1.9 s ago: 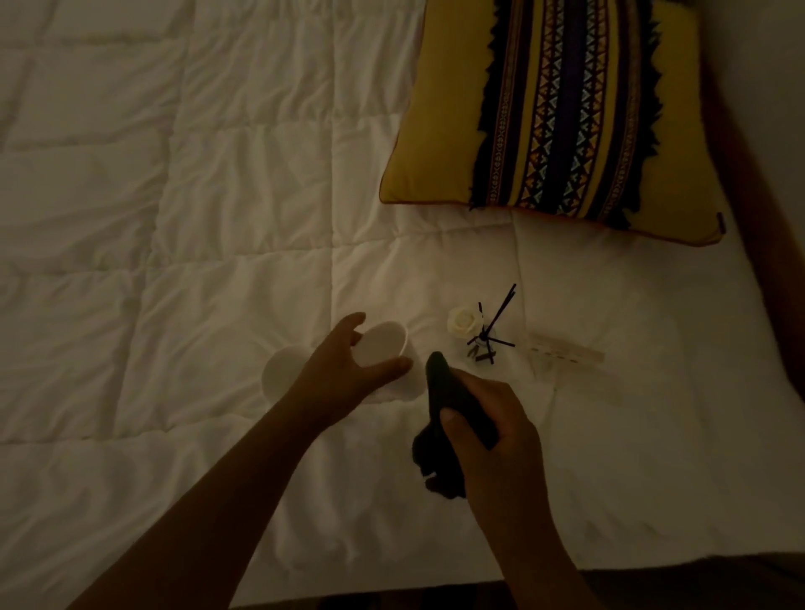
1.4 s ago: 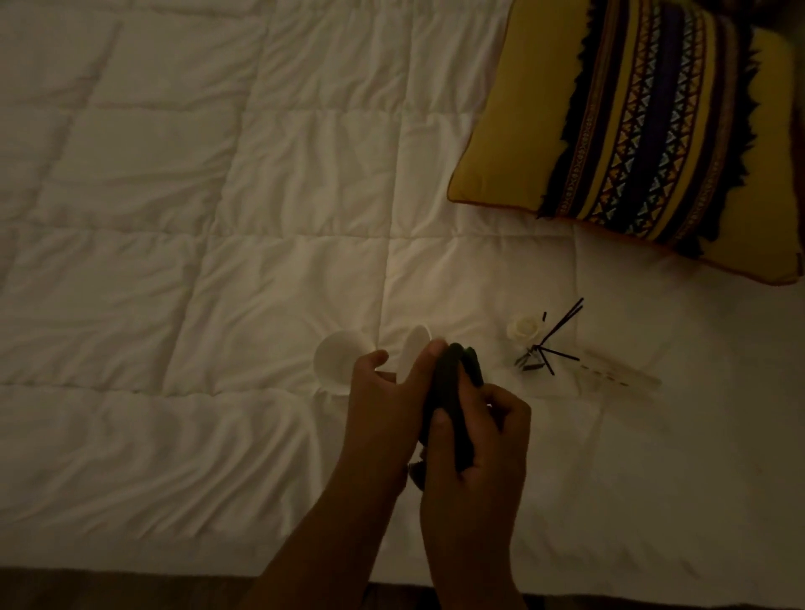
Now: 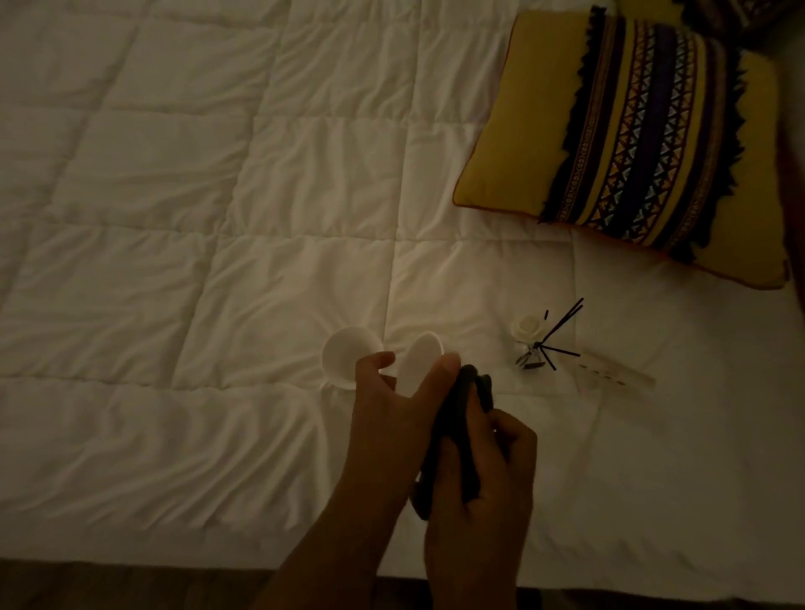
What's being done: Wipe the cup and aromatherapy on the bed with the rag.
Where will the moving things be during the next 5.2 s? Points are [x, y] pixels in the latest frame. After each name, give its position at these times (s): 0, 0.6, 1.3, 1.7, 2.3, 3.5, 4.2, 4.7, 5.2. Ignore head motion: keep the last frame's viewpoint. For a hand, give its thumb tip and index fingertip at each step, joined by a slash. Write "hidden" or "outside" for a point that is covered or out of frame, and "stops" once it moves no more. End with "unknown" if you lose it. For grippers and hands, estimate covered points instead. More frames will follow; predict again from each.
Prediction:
dark green rag: [453, 434] [498, 528] [472, 456] [454, 491] [494, 492] [625, 420] [579, 428] [594, 418] [602, 444]
white cup: [421, 362] [488, 454] [436, 384] [448, 339] [430, 345] stops
glass reed diffuser with white flower: [533, 353] [533, 353] [533, 353] [533, 353] [533, 353] [580, 384] [551, 393] [558, 357] [572, 392]
left hand: [456, 365]/[402, 343] [471, 433]/[453, 342] [475, 391]/[404, 335] [483, 375]/[430, 285] [461, 375]/[445, 293] [582, 366]/[583, 354] [561, 371]/[560, 356] [566, 348]/[568, 351] [583, 371]/[574, 353]
right hand: [444, 430]/[476, 375] [501, 413]/[480, 386] [465, 449]/[482, 401] [446, 479]/[452, 443] [487, 482]/[493, 445] [626, 406]/[639, 367] [589, 374]/[569, 350] [570, 429]/[588, 384] [617, 401]/[603, 369]

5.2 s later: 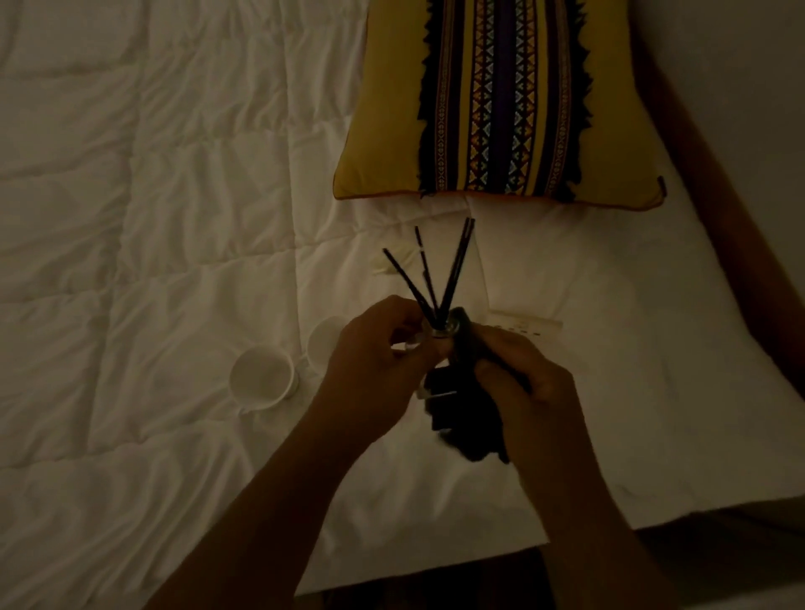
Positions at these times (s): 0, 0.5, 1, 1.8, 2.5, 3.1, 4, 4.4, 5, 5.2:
dark green rag: [472, 402] [499, 418] [428, 481] [476, 499] [560, 481] [524, 379] [464, 389] [535, 361] [462, 420] [472, 391]
glass reed diffuser with white flower: [440, 358] [455, 383] [433, 352] [417, 337] stops
small no-smoking sign: [526, 326] [526, 326] [526, 326] [526, 326] [524, 328] [575, 365] [504, 365] [490, 393] [512, 366] [531, 368]
left hand: [444, 335]/[436, 319] [453, 362]/[456, 342] [433, 336]/[427, 324] [427, 360]/[409, 337] [494, 329]/[497, 312] [509, 395]/[523, 389] [455, 393]/[474, 378] [454, 406]/[465, 383] [463, 393]/[482, 384] [468, 397]/[490, 385]
right hand: [480, 356]/[461, 328] [492, 349]/[469, 332] [432, 461]/[438, 417] [479, 487]/[478, 452] [565, 468]/[568, 436] [522, 404]/[522, 356] [452, 412]/[450, 361] [528, 380]/[532, 339] [471, 413]/[463, 364] [469, 407]/[450, 363]

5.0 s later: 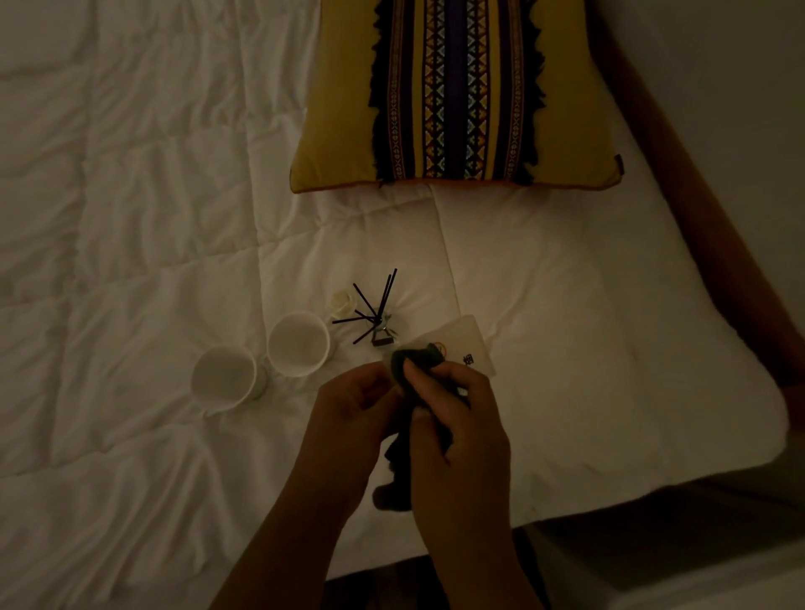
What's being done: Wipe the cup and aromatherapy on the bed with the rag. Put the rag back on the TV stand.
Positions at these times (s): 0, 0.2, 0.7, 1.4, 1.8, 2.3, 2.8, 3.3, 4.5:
dark green rag: [410, 409] [420, 378] [477, 325] [548, 438] [519, 439] [527, 445] [620, 550] outside hidden
small no-smoking sign: [453, 351] [472, 351] [442, 380] [465, 302] [472, 299] [466, 288] [466, 288] [466, 288] hidden
left hand: [413, 381]/[432, 372] [419, 385]/[441, 372] [426, 395]/[435, 379] [434, 315]/[439, 305] [438, 313]/[444, 297] [452, 345]/[423, 316] [463, 395]/[470, 387] outside unknown
right hand: [421, 400]/[409, 352] [419, 395]/[397, 352] [479, 361]/[475, 313] [544, 426]/[567, 373] [504, 450]/[522, 387] [514, 435]/[529, 382] [574, 496]/[581, 453] outside unknown

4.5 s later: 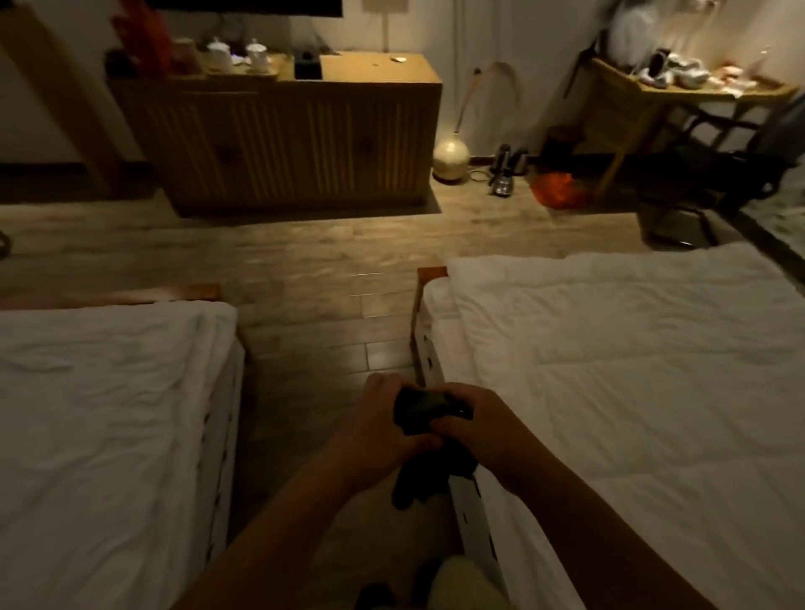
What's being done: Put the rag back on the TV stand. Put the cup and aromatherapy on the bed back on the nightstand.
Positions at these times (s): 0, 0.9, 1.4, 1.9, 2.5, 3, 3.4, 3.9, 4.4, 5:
dark green rag: [428, 443] [383, 106] [356, 38] [376, 13] [363, 16] [361, 39] [368, 29] [373, 30] hidden hidden
left hand: [445, 438]/[423, 394] [374, 149]/[370, 141] [357, 81]/[357, 77] [371, 45]/[372, 42] [358, 50]/[364, 52] [355, 70]/[355, 69] [369, 61]/[370, 61] [422, 77]/[425, 82] [416, 153]/[419, 159] [406, 356]/[407, 355]
right hand: [428, 420]/[418, 402] [378, 150]/[373, 144] [364, 82]/[363, 83] [380, 46]/[375, 45] [374, 48]/[371, 49] [377, 69]/[381, 69] [386, 65]/[391, 67] [424, 86]/[426, 87] [401, 168]/[405, 179] [344, 368]/[340, 393]

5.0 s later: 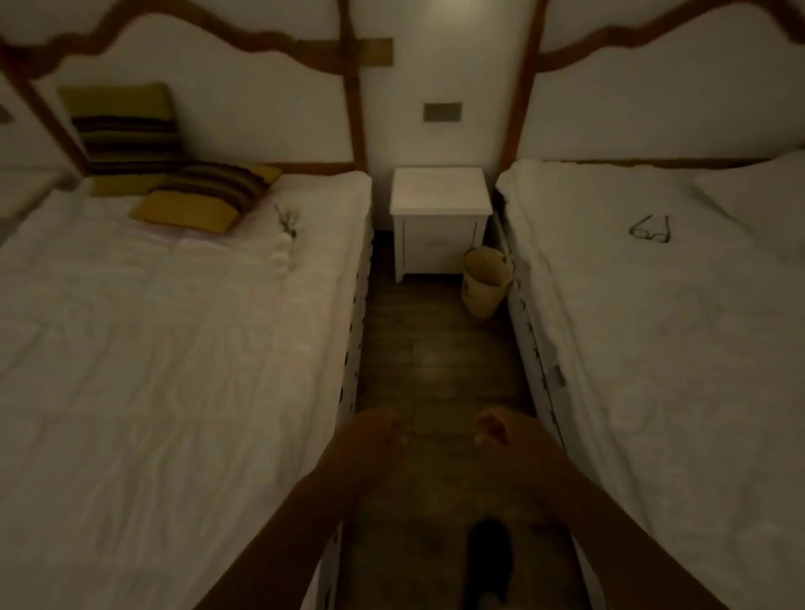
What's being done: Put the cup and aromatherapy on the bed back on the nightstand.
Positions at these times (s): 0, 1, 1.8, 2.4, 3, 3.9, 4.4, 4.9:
white cup: [283, 245] [283, 245] [283, 245] [283, 245] [287, 242] [411, 168] [435, 161] [434, 164]
white cup: [280, 263] [280, 263] [280, 263] [280, 263] [279, 260] [388, 166] [413, 166] [411, 167]
left hand: [403, 432]/[401, 440] [407, 160]/[402, 161] [319, 187]/[303, 192] [295, 257]/[262, 264] [290, 252]/[265, 263] [397, 168]/[386, 159] [415, 173]/[409, 159] [412, 174]/[406, 160]
right hand: [475, 437]/[477, 420] [434, 157]/[433, 154] [321, 180]/[310, 180] [295, 254]/[279, 232] [289, 248]/[279, 231] [402, 169]/[416, 158] [424, 159]/[443, 154] [424, 163]/[442, 156]

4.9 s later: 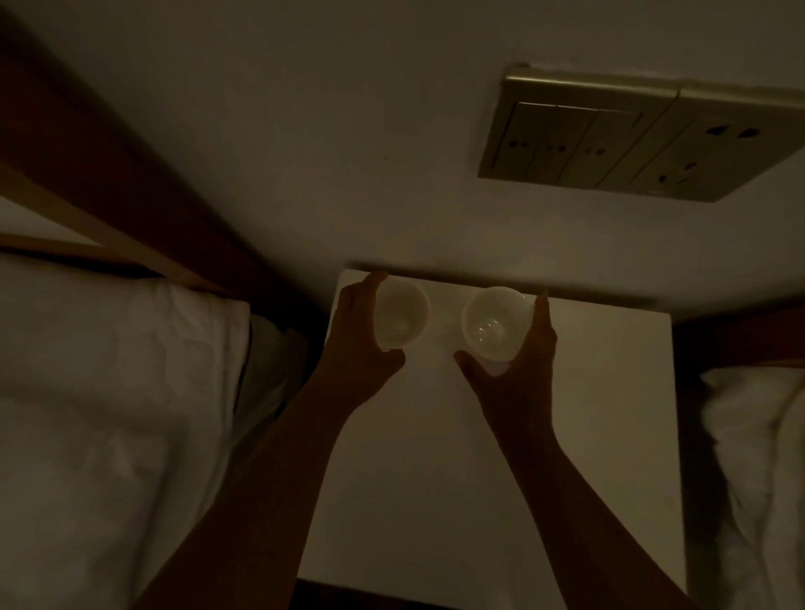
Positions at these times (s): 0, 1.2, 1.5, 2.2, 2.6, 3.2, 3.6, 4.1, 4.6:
glass reed diffuser with white flower: outside outside outside outside [54, 587] [532, 466] [594, 399] [583, 367] [579, 362]
small no-smoking sign: outside outside outside outside [193, 531] [633, 458] [685, 395] [666, 366] [655, 372]
left hand: [396, 349]/[380, 273] outside outside outside [79, 601]/[73, 561] [549, 502]/[537, 444] [612, 419]/[596, 371] [592, 379]/[589, 345] [580, 411]/[552, 346]
right hand: [450, 345]/[537, 292] outside outside outside [204, 533]/[207, 519] [648, 471]/[659, 460] [692, 409]/[713, 402] [670, 378]/[698, 376] [653, 390]/[693, 366]

